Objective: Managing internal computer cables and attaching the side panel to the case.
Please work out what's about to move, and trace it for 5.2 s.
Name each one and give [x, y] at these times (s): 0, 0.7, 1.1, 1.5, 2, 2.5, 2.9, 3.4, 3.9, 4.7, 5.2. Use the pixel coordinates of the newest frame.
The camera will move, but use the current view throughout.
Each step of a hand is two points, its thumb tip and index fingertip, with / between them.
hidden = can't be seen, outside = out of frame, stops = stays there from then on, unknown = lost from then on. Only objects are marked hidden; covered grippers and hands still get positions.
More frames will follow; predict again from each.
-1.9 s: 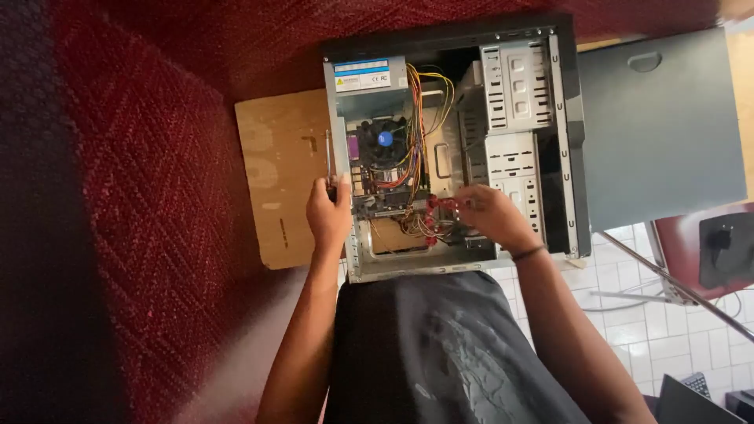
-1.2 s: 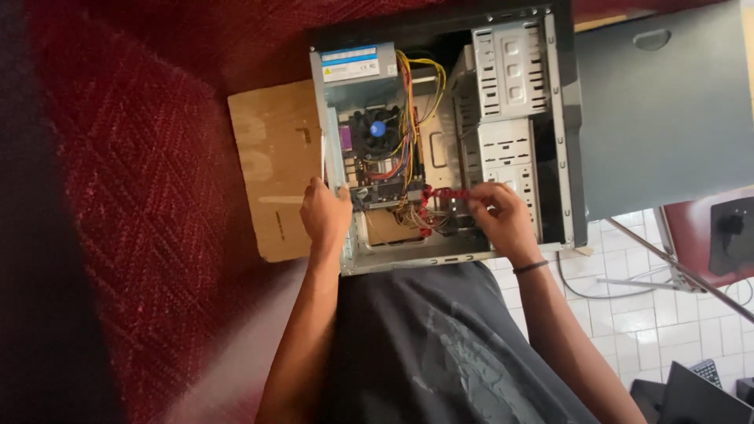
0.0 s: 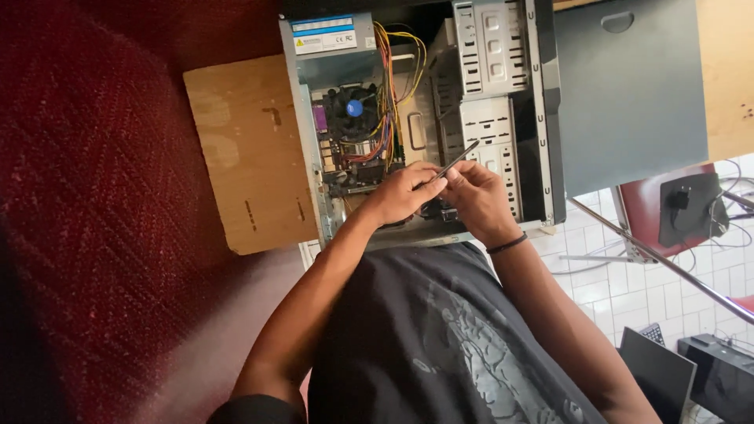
red and black handled screwdriver: [438, 175] [537, 203] [537, 216] [536, 216] [536, 217] [533, 217] [535, 217] [537, 220] [532, 225] [533, 230] [526, 223]
coiled red SATA cable: [421, 193] [408, 210] [413, 183] stops
bundle of thin gray and multicolored wires: [415, 200] [415, 200] [430, 206] [426, 207] [425, 202] [425, 208] [426, 208] [427, 204] [427, 208] [427, 208] [421, 203]
left hand: [441, 179]/[442, 189] [418, 180]/[422, 177] [434, 218]/[436, 218] [426, 227]/[421, 229] [421, 229]/[416, 225] [426, 228]/[423, 226] [417, 222]/[412, 227] [420, 221]/[422, 223] [419, 227]/[419, 228] [419, 226]/[414, 234] [419, 220]/[412, 227]
right hand: [448, 171]/[447, 170] [552, 152]/[532, 181] [559, 172]/[540, 195] [561, 175]/[539, 197] [557, 175]/[537, 191] [555, 176]/[534, 190] [558, 177]/[537, 193] [561, 179]/[540, 196] [552, 183]/[536, 199] [553, 185]/[540, 210] [547, 181]/[537, 197]

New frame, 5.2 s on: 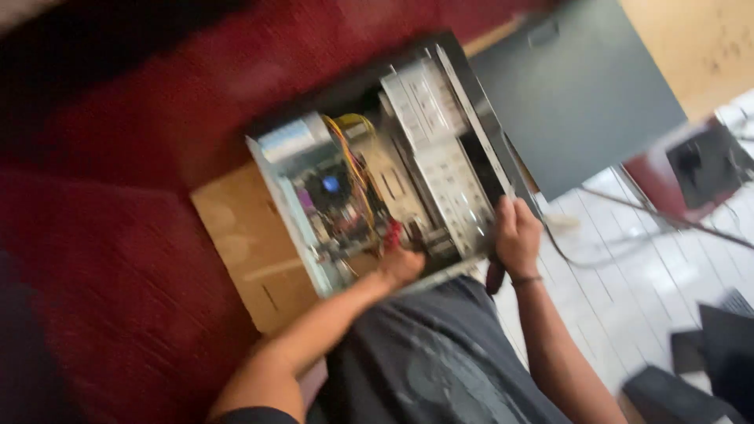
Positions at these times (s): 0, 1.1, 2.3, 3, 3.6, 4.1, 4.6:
left hand: [418, 259]/[414, 267] [412, 252]/[422, 235] [410, 262]/[411, 267] [416, 263]/[418, 269] [418, 263]/[424, 266] [421, 265]/[419, 271] [423, 268]/[419, 272]

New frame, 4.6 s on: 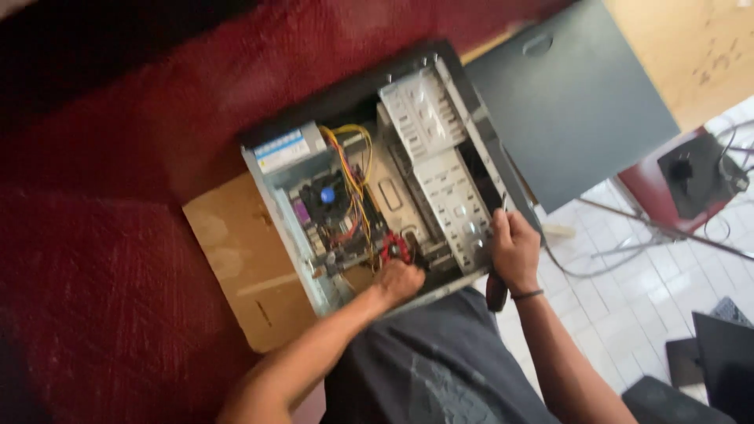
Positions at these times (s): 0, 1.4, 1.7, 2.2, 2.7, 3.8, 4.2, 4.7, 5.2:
left hand: [418, 279]/[414, 283] [418, 278]/[417, 277] [415, 277]/[413, 279] [411, 273]/[412, 277] [411, 280]/[410, 280] [416, 272]/[418, 275] [417, 274]/[416, 278] [412, 273]/[409, 287] [404, 282]/[399, 289]
right hand: [502, 212]/[496, 225] [498, 212]/[492, 223] [498, 214]/[493, 228] [501, 214]/[494, 226] [501, 216]/[494, 226] [501, 218]/[494, 228] [502, 218]/[495, 228] [503, 219]/[500, 240] [501, 220]/[501, 241]

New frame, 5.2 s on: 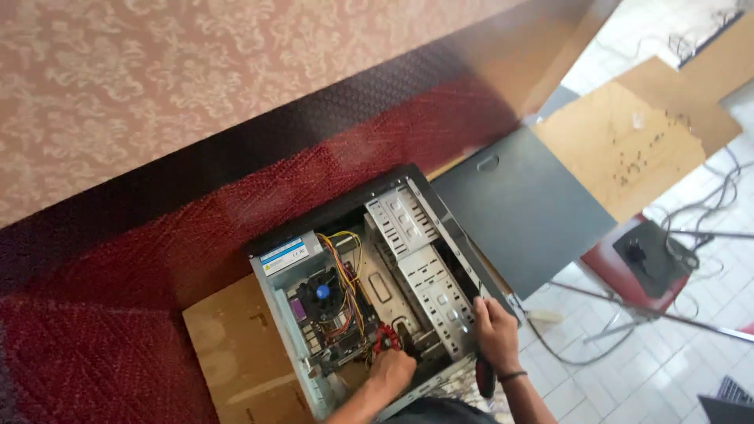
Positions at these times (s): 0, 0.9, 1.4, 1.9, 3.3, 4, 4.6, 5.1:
open desktop computer case: [382, 289] [382, 289] [382, 289] [382, 289] [379, 288] [413, 320] [362, 267] [333, 223]
red and black handled screwdriver: [484, 344] [484, 345] [487, 346] [486, 342] [497, 341] [568, 370] [516, 314] [502, 332]
bundle of thin gray and multicolored wires: [403, 351] [401, 350] [406, 346] [405, 348] [382, 363] stops
left hand: [400, 374]/[395, 382] [400, 370]/[399, 372] [403, 361]/[399, 367] [404, 369]/[402, 369] outside outside [226, 266]/[208, 313] [191, 208]/[178, 239]
right hand: [478, 302]/[482, 322] [481, 301]/[481, 322] [482, 302]/[481, 323] [481, 303]/[481, 322] [493, 296]/[489, 318] [547, 324]/[536, 342] [507, 276]/[497, 268] [477, 299]/[470, 303]

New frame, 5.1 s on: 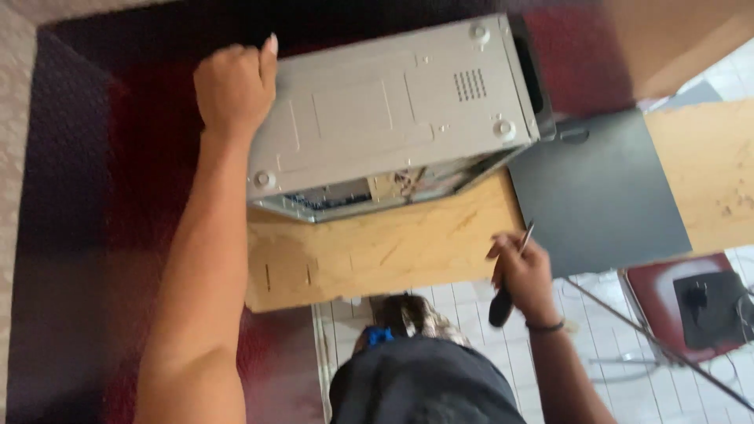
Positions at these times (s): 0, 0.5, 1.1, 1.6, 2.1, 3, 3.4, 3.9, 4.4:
open desktop computer case: [391, 115] [381, 104] stops
red and black handled screwdriver: [511, 278] hidden hidden hidden [473, 211] hidden hidden [493, 267] [474, 214]
bundle of thin gray and multicolored wires: [412, 181] [418, 173] [408, 192] [436, 204] [430, 211] [437, 189] [443, 188] [437, 191] [404, 164]
left hand: [272, 43]/[253, 74] [287, 136]/[299, 141] [404, 173]/[397, 178] [429, 162]/[434, 180] [423, 198]/[424, 200] [426, 180]/[422, 188] [478, 166]/[469, 169] [456, 156]/[448, 176] [442, 152]/[430, 165]
right hand: [500, 239]/[492, 242] [408, 188]/[419, 161] [406, 211]/[412, 186] [437, 215]/[438, 211] [456, 166]/[461, 171] [436, 179]/[447, 190] [445, 197]/[452, 197] [478, 230]/[490, 229] [490, 200]/[484, 202]

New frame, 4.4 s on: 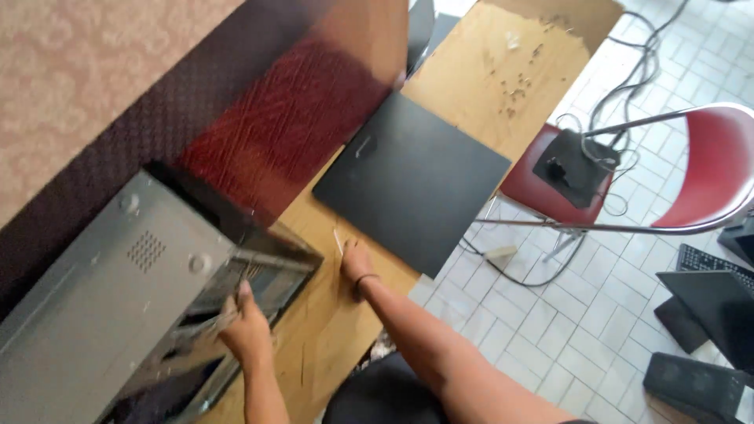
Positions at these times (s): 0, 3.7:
red and black handled screwdriver: [349, 265] [321, 288]
bundle of thin gray and multicolored wires: [224, 318] [241, 310]
left hand: [242, 286]/[249, 297] [238, 305]/[255, 304]
right hand: [348, 247]/[347, 251] [253, 329]/[269, 318]

